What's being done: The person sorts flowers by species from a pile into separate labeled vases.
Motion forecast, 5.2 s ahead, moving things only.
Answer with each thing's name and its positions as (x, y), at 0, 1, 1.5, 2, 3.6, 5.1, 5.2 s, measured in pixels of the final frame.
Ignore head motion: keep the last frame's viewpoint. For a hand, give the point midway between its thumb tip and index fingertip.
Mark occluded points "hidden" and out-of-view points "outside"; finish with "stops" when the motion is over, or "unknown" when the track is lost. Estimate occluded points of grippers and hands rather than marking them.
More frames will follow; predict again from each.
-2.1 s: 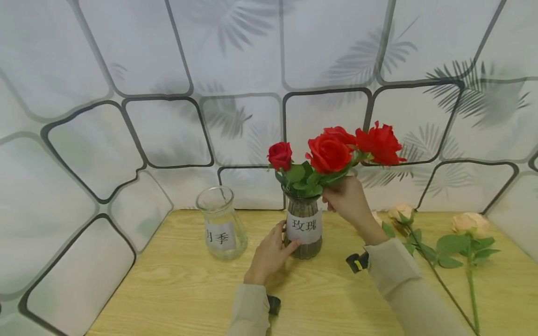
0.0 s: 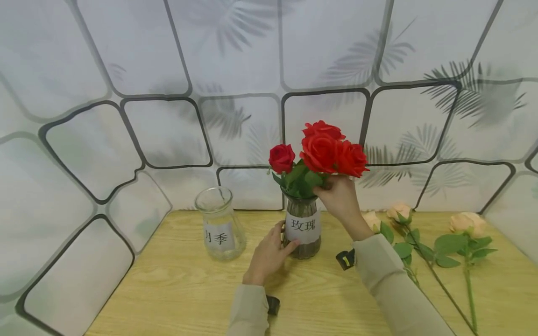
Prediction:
small peach rose with dark stem: (420, 249) (420, 249) (420, 249) (420, 249) hidden (438, 230) (439, 226)
left hand: (292, 229) (279, 231) (236, 231) (206, 228) (214, 229) stops
right hand: (324, 191) (338, 197) (381, 211) (414, 225) unknown

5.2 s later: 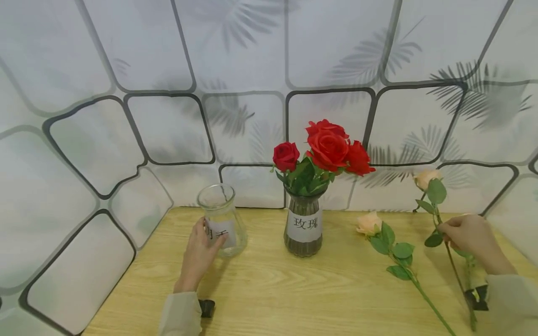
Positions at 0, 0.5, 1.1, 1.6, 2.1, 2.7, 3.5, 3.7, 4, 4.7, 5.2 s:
small peach rose with dark stem: (441, 228) (445, 219) (431, 230) (409, 239) (387, 242) (366, 244) (336, 236) (332, 234) (325, 230) (312, 224) (289, 215)
right hand: (439, 230) (443, 218) (429, 228) (407, 241) (386, 245) (360, 247) (330, 239) (324, 235) (317, 230) (301, 225) (279, 215)

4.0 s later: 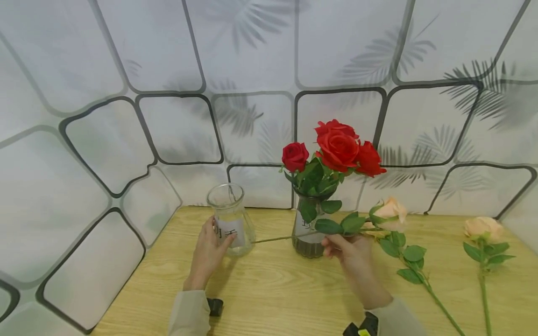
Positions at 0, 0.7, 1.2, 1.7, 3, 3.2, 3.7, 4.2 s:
small peach rose with dark stem: (334, 231) (320, 225) (297, 216) (271, 196) (241, 188) stops
right hand: (326, 231) (310, 226) (287, 215) (264, 197) (274, 223) (288, 229) (335, 241) (381, 250)

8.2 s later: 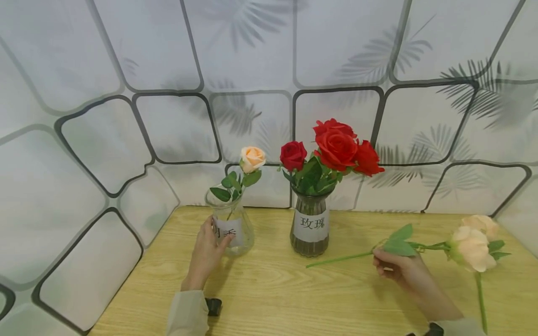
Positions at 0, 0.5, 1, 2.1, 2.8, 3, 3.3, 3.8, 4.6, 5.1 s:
peach rose with green stem: (396, 250) (378, 242) (364, 233) (332, 220) (308, 208) (295, 203) (283, 199) (264, 187) (243, 193) (243, 193)
right hand: (373, 252) (353, 242) (335, 232) (299, 221) (274, 211) (263, 204) (253, 202) (241, 201) (247, 217) (281, 236)

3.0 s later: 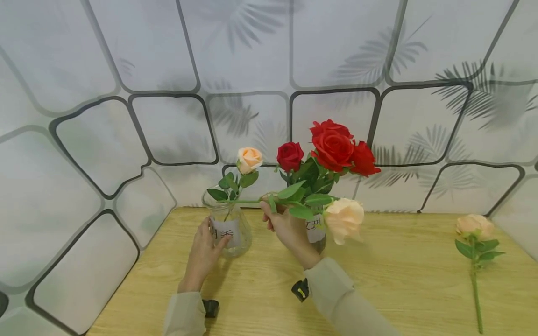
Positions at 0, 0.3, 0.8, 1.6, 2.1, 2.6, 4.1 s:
peach rose with green stem: (293, 203) (281, 200) (261, 188) (240, 194) stops
right hand: (260, 204) (250, 203) (238, 202) (245, 218) (279, 236) (306, 240) (408, 243)

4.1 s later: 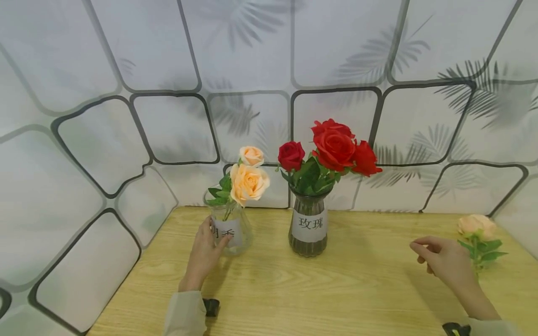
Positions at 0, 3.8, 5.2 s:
peach rose with green stem: (477, 259) hidden (405, 231)

